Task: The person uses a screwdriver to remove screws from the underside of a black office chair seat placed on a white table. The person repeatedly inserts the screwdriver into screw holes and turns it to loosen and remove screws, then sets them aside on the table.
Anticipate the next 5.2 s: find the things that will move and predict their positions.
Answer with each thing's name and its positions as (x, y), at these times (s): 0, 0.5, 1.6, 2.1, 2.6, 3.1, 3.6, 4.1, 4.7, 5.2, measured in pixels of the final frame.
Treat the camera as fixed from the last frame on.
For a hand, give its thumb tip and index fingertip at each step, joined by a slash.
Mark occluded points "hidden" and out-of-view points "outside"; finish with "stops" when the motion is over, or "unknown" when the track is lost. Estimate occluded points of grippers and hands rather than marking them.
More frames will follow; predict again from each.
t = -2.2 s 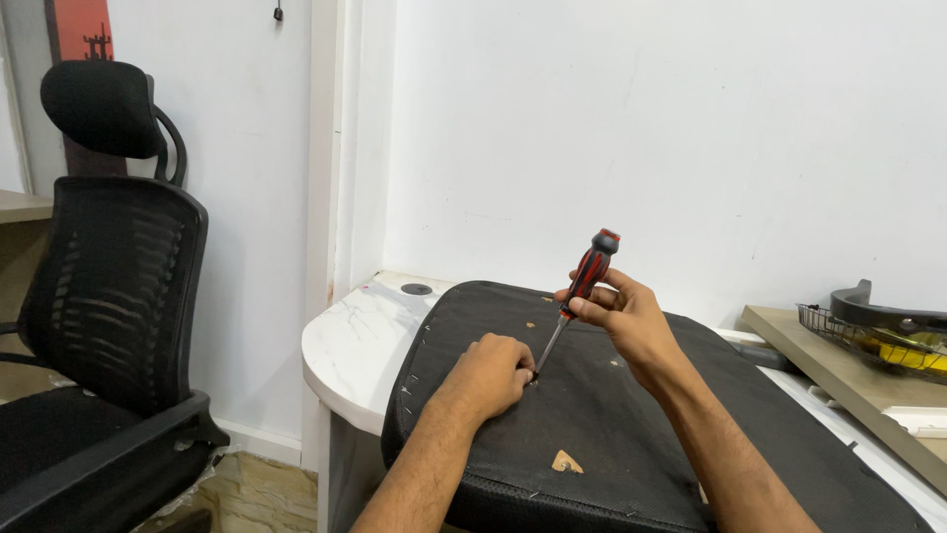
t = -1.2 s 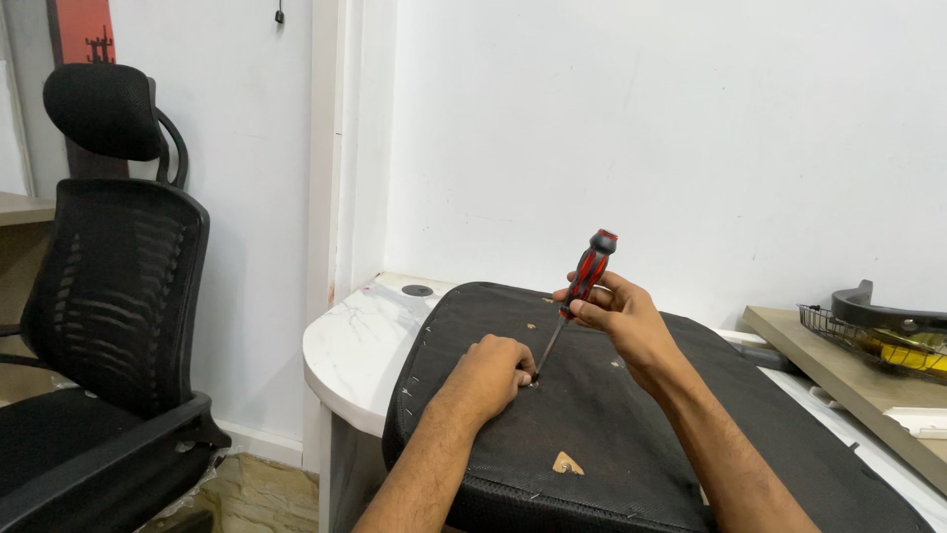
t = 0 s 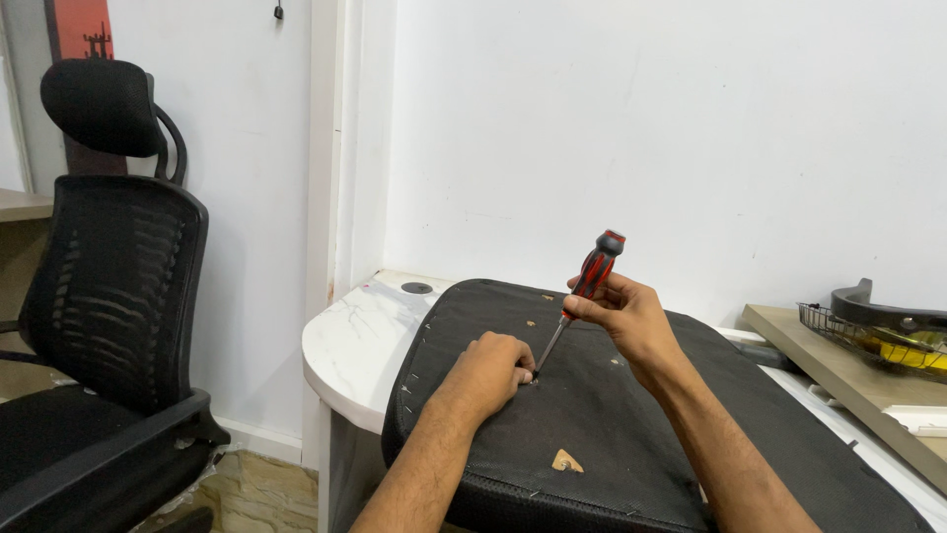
red and black screwdriver: (582, 293) (580, 294) (580, 294) (599, 277) (621, 291) (632, 290) (629, 293) stops
left hand: (532, 377)/(530, 378) (530, 377)/(529, 380) (531, 378)/(529, 379) (526, 374)/(525, 379) (540, 386)/(542, 386) (545, 384)/(552, 379) (536, 387)/(533, 376) (544, 398)/(537, 375) (538, 398)/(533, 378) (542, 380)/(538, 369)
right hand: (569, 303)/(573, 288) (572, 305)/(573, 277) (568, 306)/(573, 293) (586, 283)/(591, 271) (603, 294)/(617, 284) (615, 291)/(633, 288) (613, 295)/(628, 289) stops

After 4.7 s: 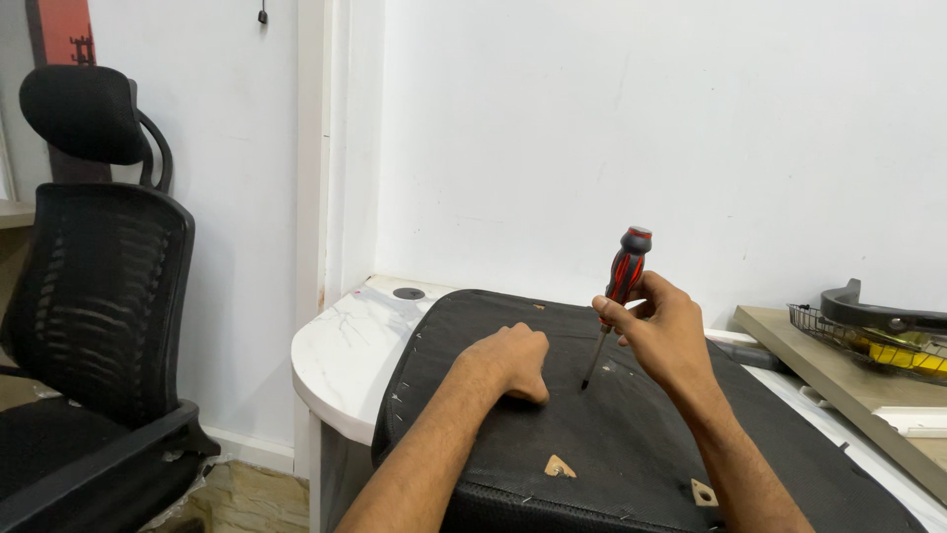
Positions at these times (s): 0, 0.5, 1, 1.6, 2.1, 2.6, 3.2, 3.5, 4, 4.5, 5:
red and black screwdriver: (616, 299) (615, 300) (600, 299) (613, 335) (728, 351) (924, 438) (903, 409) (869, 388) (712, 420) (639, 489) (664, 402)
black office chair seat: (616, 419) (616, 419) (616, 419) (616, 419) (616, 419) (616, 419) (616, 419) (616, 419) (607, 415) (603, 415) (554, 374)
small black screw: hidden hidden hidden hidden (686, 380) (881, 460) (805, 451) stops
left hand: (529, 401)/(524, 381) (533, 383)/(530, 372) (524, 381)/(522, 382) (563, 378)/(572, 381) (674, 389)/(665, 369) (634, 436)/(607, 422) (634, 437)/(608, 423) (612, 425)/(593, 405) (428, 367)/(387, 346) (424, 375)/(394, 403) (450, 383)/(387, 400)
right hand: (600, 300)/(617, 293) (600, 301)/(616, 292) (582, 302)/(597, 297) (578, 351)/(598, 368) (688, 358)/(705, 388) (858, 435)/(866, 460) (852, 423)/(880, 437) (834, 400)/(858, 407) (682, 444)/(705, 434) (615, 494)/(611, 471) (624, 494)/(649, 405)

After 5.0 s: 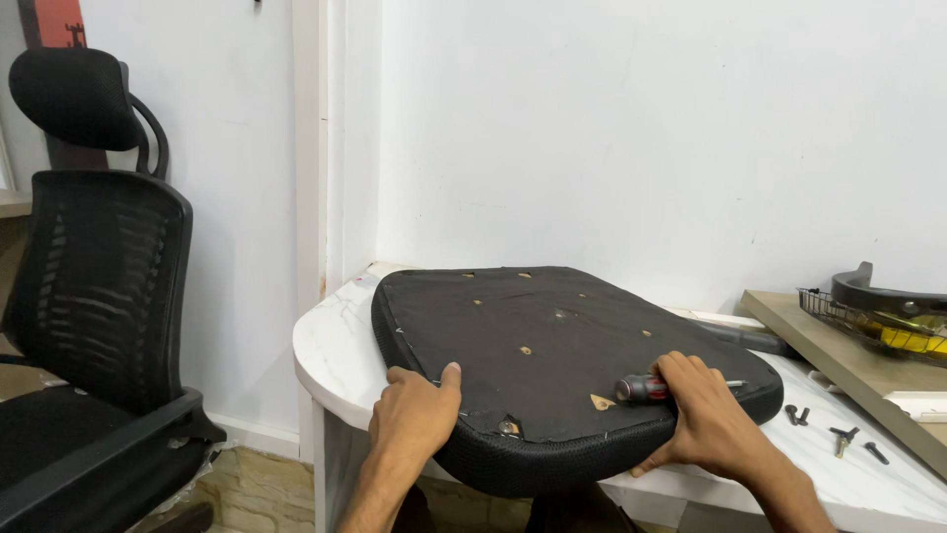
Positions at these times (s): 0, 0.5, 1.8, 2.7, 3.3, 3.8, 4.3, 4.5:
red and black screwdriver: (670, 386) (694, 329) (550, 299) (542, 291) (530, 296) stops
small dark metal screw: (507, 426) (507, 426) (499, 400) (492, 397) stops
left hand: (454, 369)/(392, 387) (540, 454)/(519, 412) (497, 414)/(488, 409) (488, 406)/(483, 405) (494, 405)/(481, 414) (468, 416)/(482, 405) stops
right hand: (629, 478)/(654, 390) (668, 330)/(668, 321) (531, 290)/(538, 286) (520, 288)/(528, 282) (516, 305)/(516, 282) stops

